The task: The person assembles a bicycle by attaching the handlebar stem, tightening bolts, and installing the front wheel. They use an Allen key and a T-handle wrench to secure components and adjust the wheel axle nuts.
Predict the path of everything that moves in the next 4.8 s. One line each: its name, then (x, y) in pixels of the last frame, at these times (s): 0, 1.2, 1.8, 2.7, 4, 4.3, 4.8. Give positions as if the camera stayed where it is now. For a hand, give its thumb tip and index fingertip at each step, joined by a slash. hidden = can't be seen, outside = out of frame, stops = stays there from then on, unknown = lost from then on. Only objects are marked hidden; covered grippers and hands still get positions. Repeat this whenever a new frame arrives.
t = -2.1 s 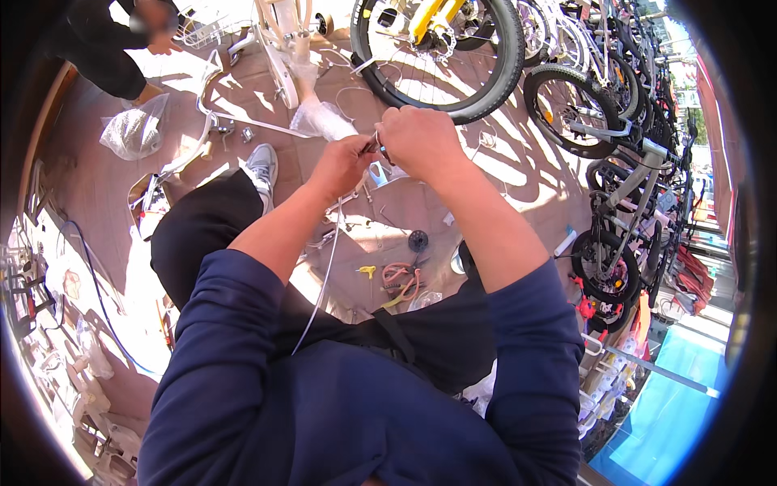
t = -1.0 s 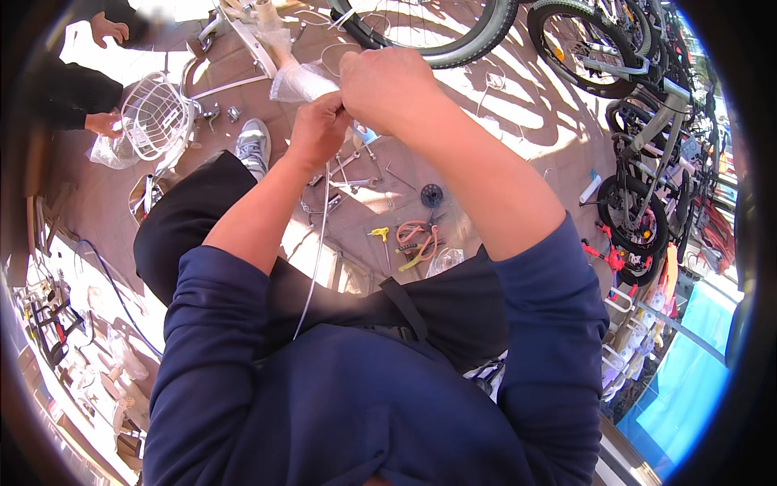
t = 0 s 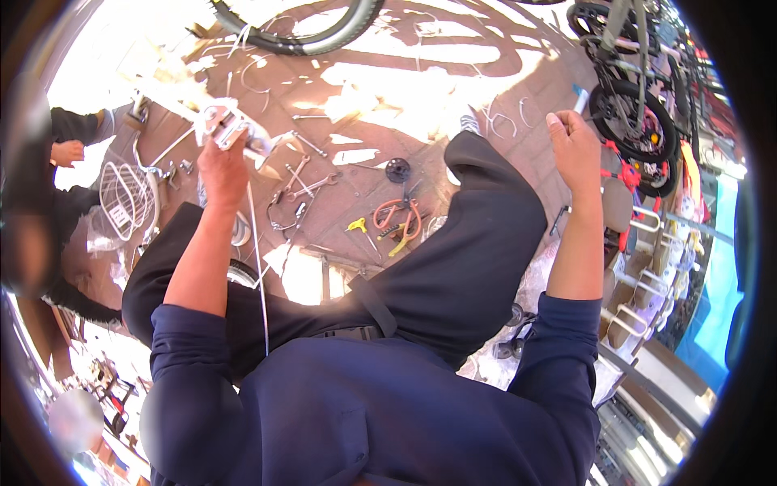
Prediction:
silver open-end wrench: hidden hidden hidden hidden (394, 73) (228, 89) (279, 98)
silver handlebar stem: (227, 126) (199, 145) (219, 132) (196, 145) (279, 101) (277, 103) (275, 108)
left hand: (238, 131)/(237, 121) (205, 142)/(203, 132) (239, 136)/(236, 129) (218, 144)/(216, 135) (278, 119)/(267, 104) (276, 121)/(267, 110) (275, 124)/(268, 113)
right hand: (549, 117)/(552, 121) (441, 253)/(441, 250) (433, 259)/(436, 257) (416, 259)/(419, 257) (429, 76)/(356, 63) (280, 42)/(216, 82) (290, 92)/(294, 93)

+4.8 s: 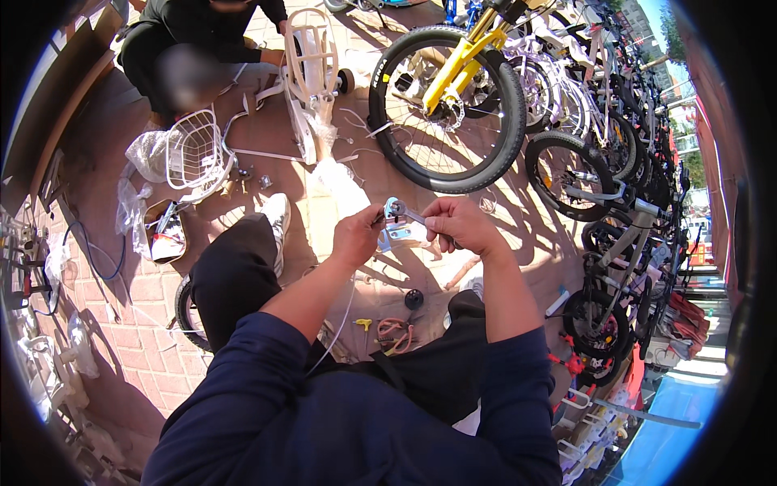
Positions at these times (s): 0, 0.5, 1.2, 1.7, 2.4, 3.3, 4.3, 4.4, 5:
silver open-end wrench: (416, 217) (413, 205) (413, 194) (414, 187) (417, 206) (399, 248) (423, 226) (424, 233) (417, 226)
silver handlebar stem: (392, 213) (393, 212) (380, 229) (398, 215) (394, 213) (396, 228) (395, 218) stops
left hand: (384, 223)/(385, 212) (384, 222)/(383, 213) (380, 224)/(380, 215) (385, 223)/(384, 215) (407, 218)/(400, 214) (402, 227)/(395, 216) (403, 221)/(411, 204) (407, 238)/(412, 210) (403, 246)/(401, 223)
right hand: (429, 222)/(425, 221) (424, 203)/(426, 207) (340, 169)/(347, 156) (419, 161)/(430, 160) (440, 192)/(445, 200) (395, 262)/(385, 283) (438, 228)/(444, 255) (435, 238)/(437, 264) (431, 231)/(433, 251)

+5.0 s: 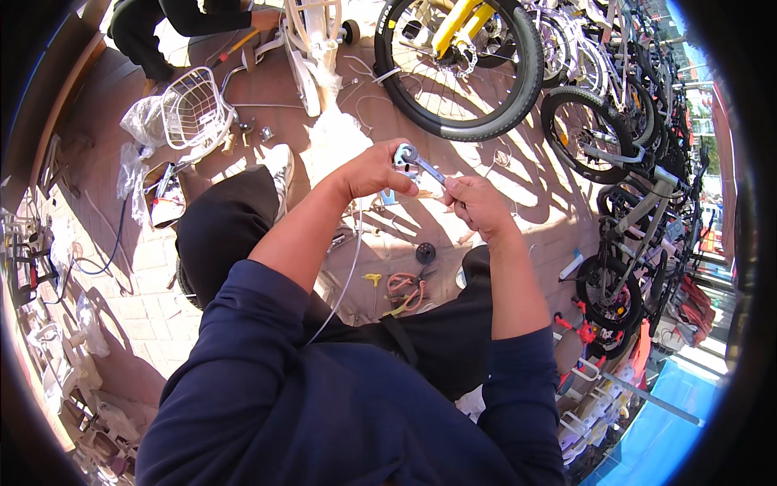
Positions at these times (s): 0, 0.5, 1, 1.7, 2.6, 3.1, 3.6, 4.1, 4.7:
silver open-end wrench: (431, 171) (357, 117) (436, 191) (421, 174) (433, 169) (416, 192) (434, 156) (431, 168) (431, 156)
right hand: (446, 177)/(449, 200) (365, 80)/(372, 75) (454, 164)/(447, 191) (444, 169)/(440, 201) (450, 174)/(463, 195) (417, 209)/(403, 222) (449, 148)/(465, 162) (445, 162)/(462, 184) (445, 147)/(461, 155)

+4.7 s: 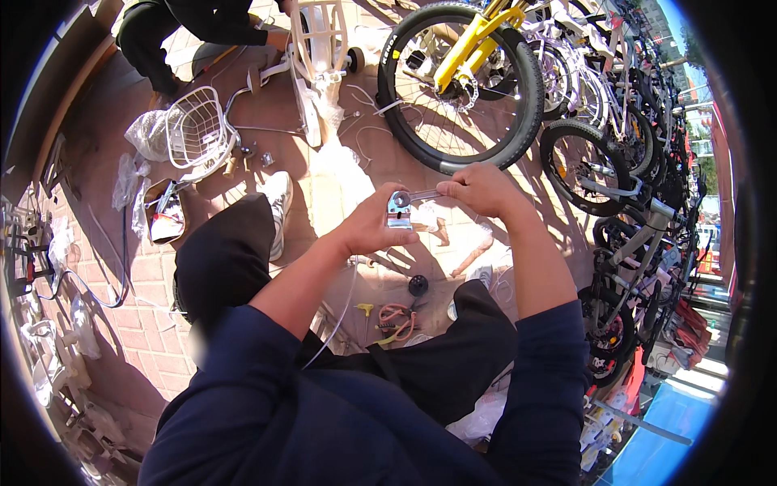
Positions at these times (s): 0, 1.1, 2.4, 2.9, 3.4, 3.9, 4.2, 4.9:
silver open-end wrench: (425, 194) (440, 206) hidden (390, 303) stops
chrome handlebar with brown grips: (231, 100) (231, 100) (232, 107) (254, 127) (360, 234) (415, 271) (392, 227) (380, 218)
left hand: (416, 241)/(405, 194) (423, 227)/(409, 193) (241, 126)/(241, 135) (214, 155)/(223, 175) (154, 343)/(192, 342) (332, 184)/(343, 174) (311, 139)/(322, 148) (314, 214)/(313, 205)
right hand: (439, 186)/(455, 194) (445, 224)/(444, 242) (391, 290)/(392, 294) (448, 247)/(442, 247) (434, 206)/(413, 186) (464, 208)/(440, 232) (437, 187)/(426, 206) (443, 192)/(427, 217)

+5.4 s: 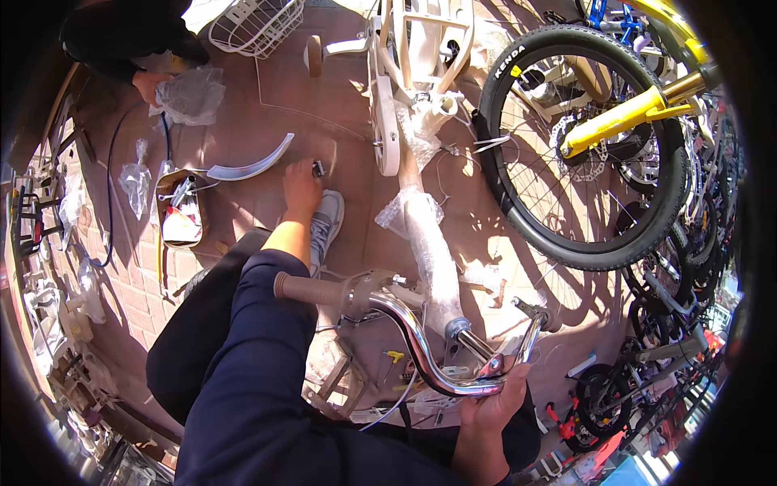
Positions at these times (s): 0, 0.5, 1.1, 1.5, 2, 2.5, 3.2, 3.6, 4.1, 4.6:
chrome handlebar with brown grips: (449, 384) (435, 341) (483, 314) (500, 340) (469, 337) (484, 346) (478, 356) (491, 343) (484, 330) (484, 326)
silver stem faceplate: (318, 169) (266, 134) (491, 350) (501, 354) (491, 359) (486, 368) (486, 379) (489, 358) (491, 346) (492, 343)
silver Allen key: hidden hidden hidden hidden (439, 319) (439, 319) (440, 314) (554, 383) (548, 369) (533, 370)
left hand: (314, 177)/(312, 160) (269, 145)/(264, 129) (483, 351)/(456, 325) (498, 350)/(473, 317) (466, 355)/(488, 322) (451, 357)/(477, 332) (446, 371)/(473, 342) (467, 353)/(481, 322) (474, 344)/(485, 315) (475, 343)/(484, 312)
right hand: (535, 365)/(502, 371) (522, 325)/(490, 332) (518, 307)/(492, 325) (474, 349)/(512, 327) (472, 352)/(502, 318) (472, 337)/(470, 341) (435, 323)/(436, 318) (536, 367)/(533, 359) (532, 352)/(530, 345) (519, 351)/(522, 341)

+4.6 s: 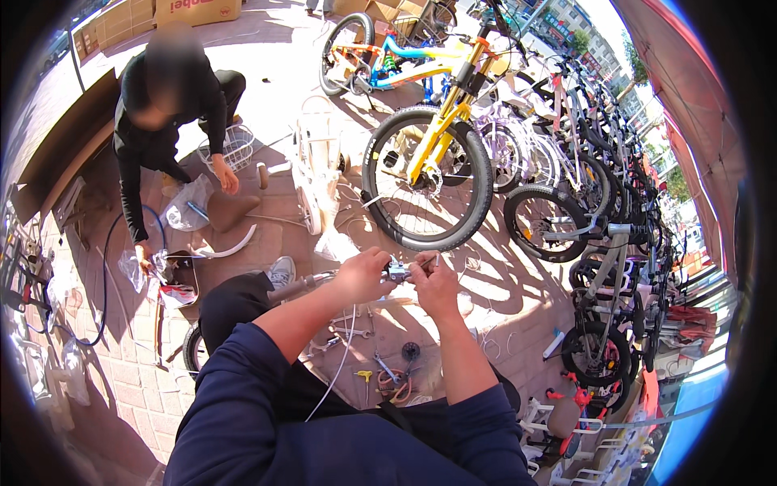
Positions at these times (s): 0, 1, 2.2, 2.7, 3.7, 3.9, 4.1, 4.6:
silver Allen key: (421, 264) (417, 265) (416, 262) (416, 259) (418, 249) (404, 245) stops
right hand: (411, 264)/(415, 265) (412, 263)/(411, 262) (403, 263)/(404, 264) (396, 263)/(399, 262) (406, 247)/(407, 250) (401, 247)/(398, 248) (398, 247)/(399, 247) (394, 247)/(398, 249)

